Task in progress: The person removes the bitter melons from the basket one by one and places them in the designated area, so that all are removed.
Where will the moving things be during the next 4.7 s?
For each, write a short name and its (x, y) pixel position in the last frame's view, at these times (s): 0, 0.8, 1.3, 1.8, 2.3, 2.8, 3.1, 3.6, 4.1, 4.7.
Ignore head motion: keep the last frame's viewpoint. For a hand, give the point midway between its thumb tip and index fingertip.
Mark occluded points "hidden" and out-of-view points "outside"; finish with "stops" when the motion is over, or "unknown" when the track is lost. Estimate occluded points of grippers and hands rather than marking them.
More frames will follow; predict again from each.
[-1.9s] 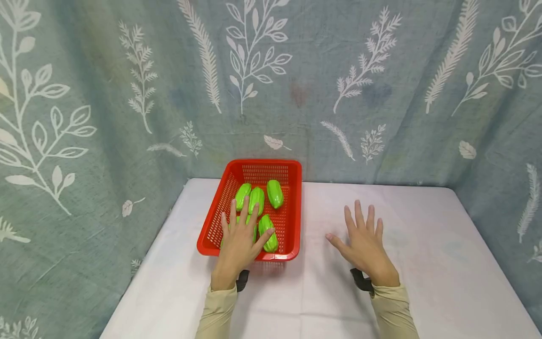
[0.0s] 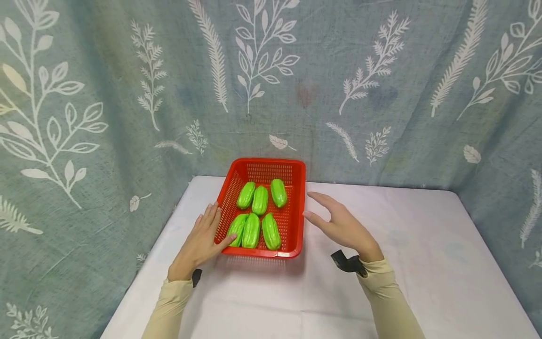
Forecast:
right hand: (295, 203) (274, 189) (268, 179) (270, 181) (268, 185) (267, 190) (267, 193) stops

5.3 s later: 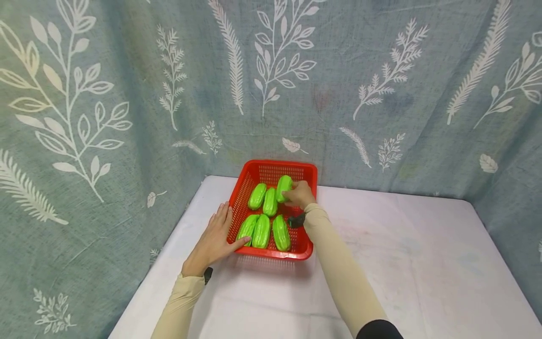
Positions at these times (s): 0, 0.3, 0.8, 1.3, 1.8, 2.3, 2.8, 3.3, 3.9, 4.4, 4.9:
green bitter melon: (284, 188) (282, 184) (284, 182) (291, 181) (307, 183) (321, 184) (334, 193) (338, 205) (335, 215) (331, 218) (330, 220)
right hand: (274, 189) (274, 185) (278, 181) (284, 180) (301, 183) (315, 185) (328, 194) (332, 206) (329, 216) (325, 219) (324, 220)

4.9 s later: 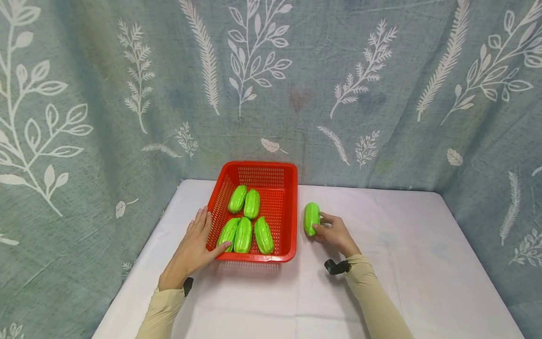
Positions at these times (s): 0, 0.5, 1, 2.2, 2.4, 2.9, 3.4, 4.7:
right hand: (306, 219) (305, 220) (305, 220) (309, 208) (307, 204) (291, 197) (268, 196) (252, 213)

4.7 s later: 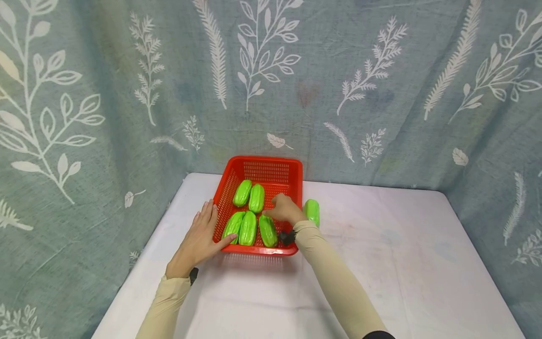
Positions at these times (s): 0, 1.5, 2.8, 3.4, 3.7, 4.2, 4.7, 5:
green bitter melon: (268, 230) (266, 229) (266, 211) (279, 204) (289, 201) (307, 195) (320, 195) (326, 198)
right hand: (258, 208) (257, 220) (258, 198) (273, 191) (283, 189) (302, 185) (316, 186) (322, 187)

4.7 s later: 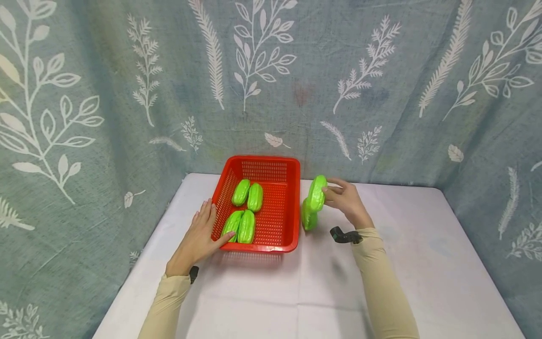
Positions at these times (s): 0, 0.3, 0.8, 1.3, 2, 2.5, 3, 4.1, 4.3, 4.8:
green bitter melon: (317, 193) (323, 196) (329, 199) (332, 203) (329, 211) (329, 214) stops
right hand: (313, 184) (319, 185) (325, 190) (327, 194) (325, 202) (323, 203) stops

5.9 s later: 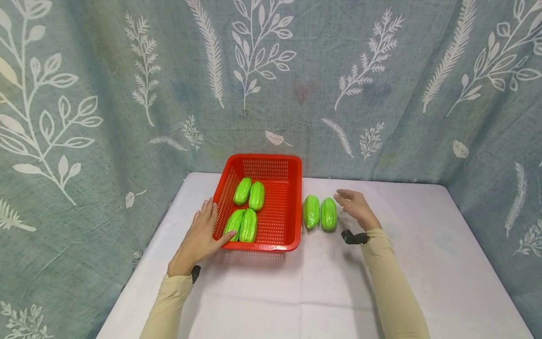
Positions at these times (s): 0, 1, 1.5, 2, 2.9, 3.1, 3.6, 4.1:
right hand: (325, 193) (288, 182) (268, 185) (255, 190) (252, 191) (252, 192) (251, 193) (251, 199)

